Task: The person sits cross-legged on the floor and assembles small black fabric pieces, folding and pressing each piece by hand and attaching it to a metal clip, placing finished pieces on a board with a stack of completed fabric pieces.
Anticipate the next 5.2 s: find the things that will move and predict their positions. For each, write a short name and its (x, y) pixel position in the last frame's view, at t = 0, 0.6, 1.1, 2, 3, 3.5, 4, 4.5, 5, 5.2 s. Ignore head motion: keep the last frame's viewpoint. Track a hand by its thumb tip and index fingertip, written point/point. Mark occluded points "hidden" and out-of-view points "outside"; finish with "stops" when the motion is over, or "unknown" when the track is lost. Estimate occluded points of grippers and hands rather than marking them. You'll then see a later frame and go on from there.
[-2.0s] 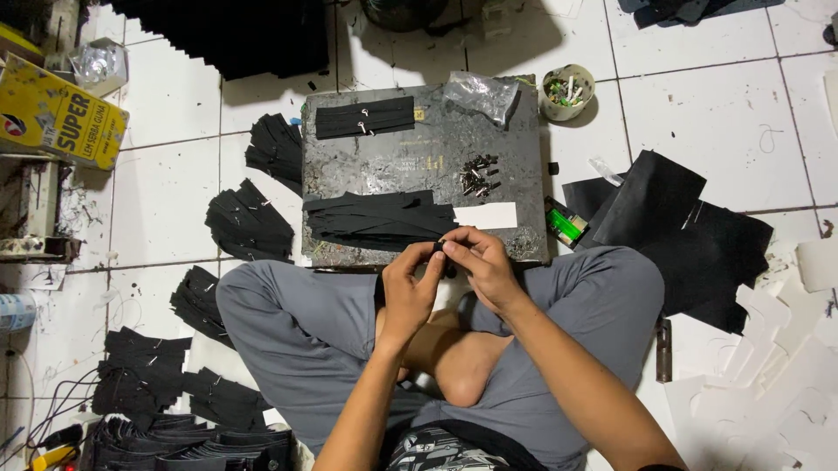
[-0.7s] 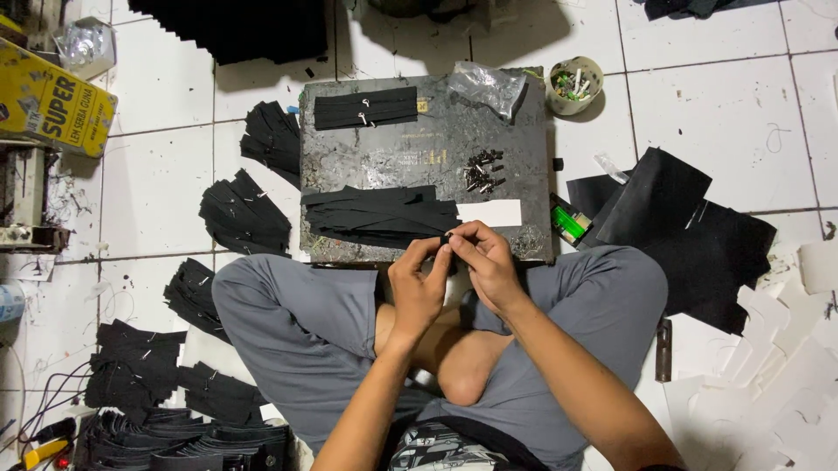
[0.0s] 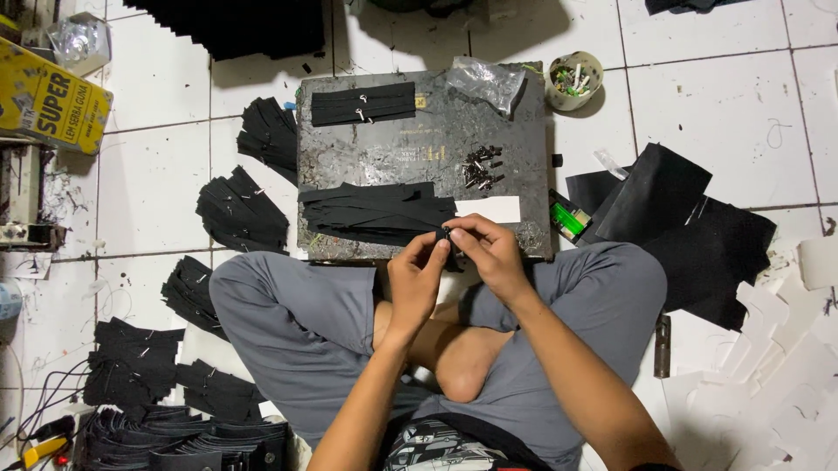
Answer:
black fabric zipper strip: (449, 250) (449, 254) (450, 252) (451, 255) (452, 256) (456, 252) (461, 260) (444, 248) (434, 233) (432, 233)
small metal zipper slider: (446, 230) (445, 236) (449, 234) (446, 236) (448, 236) (449, 232) (456, 238) (440, 211) (448, 210) (449, 210)
left hand: (444, 245)/(448, 238) (447, 249)/(452, 244) (446, 246)/(448, 240) (445, 248)/(450, 246) (445, 249)/(449, 247) (451, 246)/(452, 244) (452, 251)/(457, 250) (433, 219)/(436, 219) (421, 215)/(421, 205) (418, 214)/(418, 207)
right hand: (453, 233)/(446, 227) (448, 238)/(445, 235) (453, 237)/(447, 233) (451, 236)/(446, 237) (452, 239)/(449, 237) (456, 234)/(451, 234) (463, 241)/(456, 241) (444, 215)/(443, 210) (456, 218)/(452, 207) (457, 217)/(452, 210)

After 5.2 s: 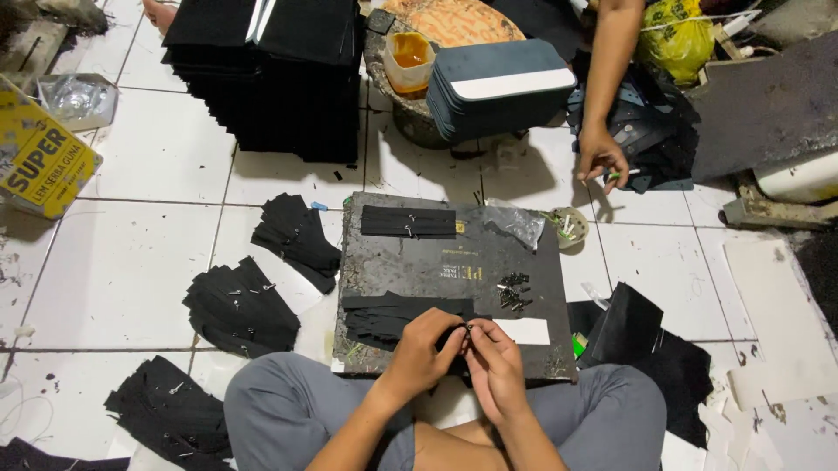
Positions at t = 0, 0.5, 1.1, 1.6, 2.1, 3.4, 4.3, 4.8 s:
small metal zipper slider: (467, 326) (471, 327) (476, 331) (476, 336) (475, 335) (478, 333) stops

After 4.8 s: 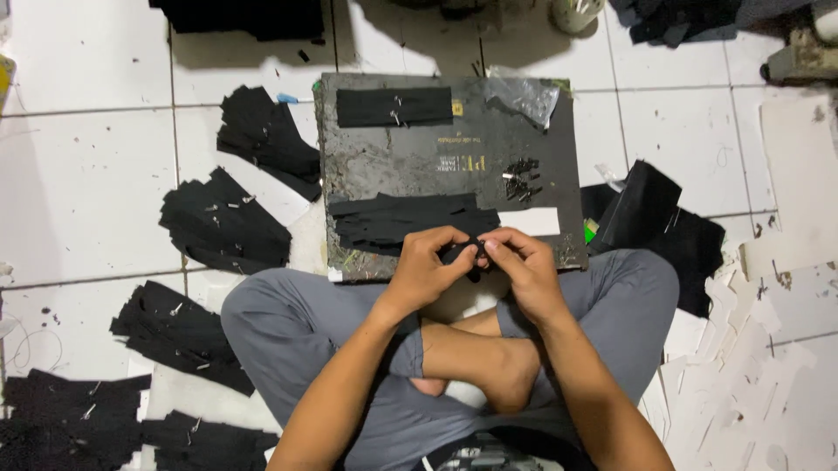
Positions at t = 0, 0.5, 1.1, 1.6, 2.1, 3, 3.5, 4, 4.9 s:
small metal zipper slider: (482, 242) (479, 246) (477, 239) (484, 238) (482, 238) (497, 233) (500, 234) (497, 240) (485, 251)
right hand: (490, 243)/(480, 242) (487, 245)/(477, 245) (483, 245)/(482, 238) (489, 241)/(489, 237) (489, 242)/(486, 235) (502, 239)/(498, 224) (508, 238)/(502, 227) (505, 246)/(501, 232) (490, 256)/(488, 247)

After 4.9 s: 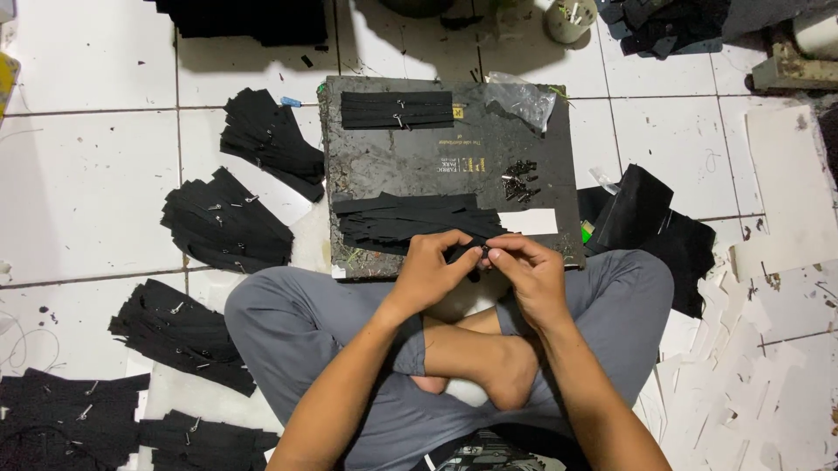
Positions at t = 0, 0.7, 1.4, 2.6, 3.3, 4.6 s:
left hand: (476, 250)/(475, 253) (474, 250)/(471, 255) (481, 252)/(474, 246) (475, 247)/(478, 249) (476, 244)/(480, 235) (479, 254)/(482, 251)

